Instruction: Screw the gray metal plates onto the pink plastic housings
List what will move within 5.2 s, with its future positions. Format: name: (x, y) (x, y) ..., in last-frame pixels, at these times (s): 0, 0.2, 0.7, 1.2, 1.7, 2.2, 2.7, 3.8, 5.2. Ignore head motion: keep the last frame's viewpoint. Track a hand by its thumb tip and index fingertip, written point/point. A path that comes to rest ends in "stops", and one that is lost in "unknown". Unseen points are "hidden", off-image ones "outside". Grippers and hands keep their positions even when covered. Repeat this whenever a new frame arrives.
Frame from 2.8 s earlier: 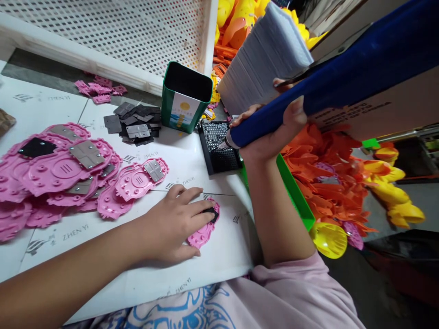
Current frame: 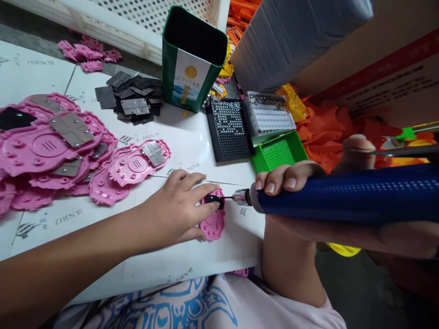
blue electric screwdriver: (350, 196) (349, 195) (350, 195) (363, 219) hidden outside outside (391, 200) (405, 225)
pink housing with black plate: (212, 216) (212, 216) (212, 216) (212, 214) (211, 210) (210, 212) (209, 210) (209, 207) (209, 206)
left hand: (211, 231)/(216, 206) (211, 231)/(216, 207) (211, 230)/(219, 206) (211, 233)/(216, 207) (208, 230)/(217, 207) (206, 230)/(216, 206) (204, 230)/(215, 205) (206, 225)/(211, 197) (216, 215)/(217, 195)
right hand: (384, 211)/(325, 166) (380, 230)/(338, 173) unknown

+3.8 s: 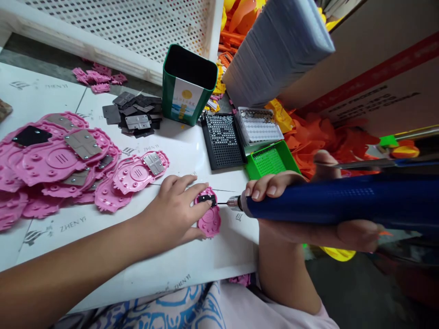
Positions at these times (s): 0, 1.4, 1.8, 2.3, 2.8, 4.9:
blue electric screwdriver: (346, 201) (353, 220) (343, 206) (335, 207) (367, 210) hidden
pink housing with black plate: (208, 214) (210, 214) (209, 214) (209, 215) (210, 217) (53, 155)
left hand: (204, 231)/(208, 204) (213, 220)/(214, 201) (209, 231)/(210, 209) (211, 229)/(209, 209) (212, 239)/(210, 211) outside

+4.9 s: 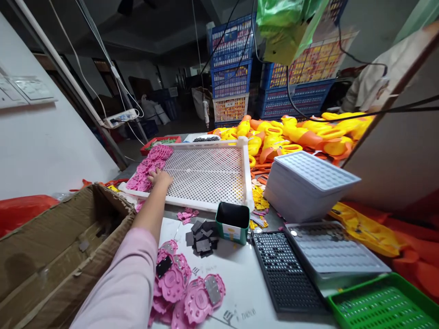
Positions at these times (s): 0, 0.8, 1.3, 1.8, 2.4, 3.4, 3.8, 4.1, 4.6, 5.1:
pink plastic housing: hidden (178, 155) outside outside outside outside outside outside outside outside
left hand: (171, 177)/(165, 174) (197, 173)/(185, 161) outside outside (205, 245)/(209, 239) outside outside outside outside outside

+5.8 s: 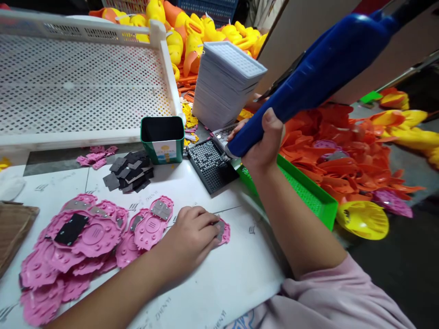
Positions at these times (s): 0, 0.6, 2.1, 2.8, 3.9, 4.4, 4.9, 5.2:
blue electric screwdriver: (309, 82) (302, 87) (284, 197) (288, 202) (297, 104) (279, 207) (281, 209) (268, 212)
pink plastic housing: (219, 231) (219, 231) (221, 218) (211, 231) (204, 250) (203, 241) stops
left hand: (220, 238)/(223, 234) (219, 238)/(223, 235) (223, 234)/(224, 233) (221, 240)/(219, 239) (216, 242)/(216, 225) (215, 235)/(213, 227) stops
right hand: (266, 108)/(255, 118) (263, 112)/(251, 118) (324, 217)/(277, 167) (325, 234)/(263, 176) (282, 111)/(262, 100) (348, 238)/(275, 176) (352, 249)/(270, 191) (297, 245)/(265, 206)

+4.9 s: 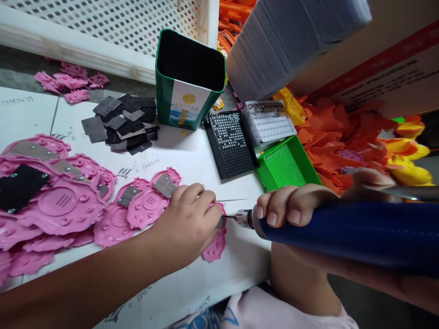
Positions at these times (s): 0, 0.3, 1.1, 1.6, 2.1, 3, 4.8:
blue electric screwdriver: (357, 232) (351, 239) outside (406, 80) (412, 82) (403, 85) hidden

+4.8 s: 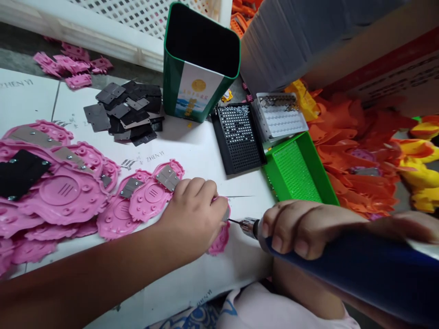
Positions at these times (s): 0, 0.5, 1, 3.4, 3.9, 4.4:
blue electric screwdriver: hidden outside (437, 69) (349, 257) (346, 290) hidden
left hand: (220, 213)/(216, 210) (219, 220)/(217, 210) (218, 219)/(217, 209) (212, 212)/(222, 205) (218, 208)/(222, 205) (221, 227)/(222, 207)

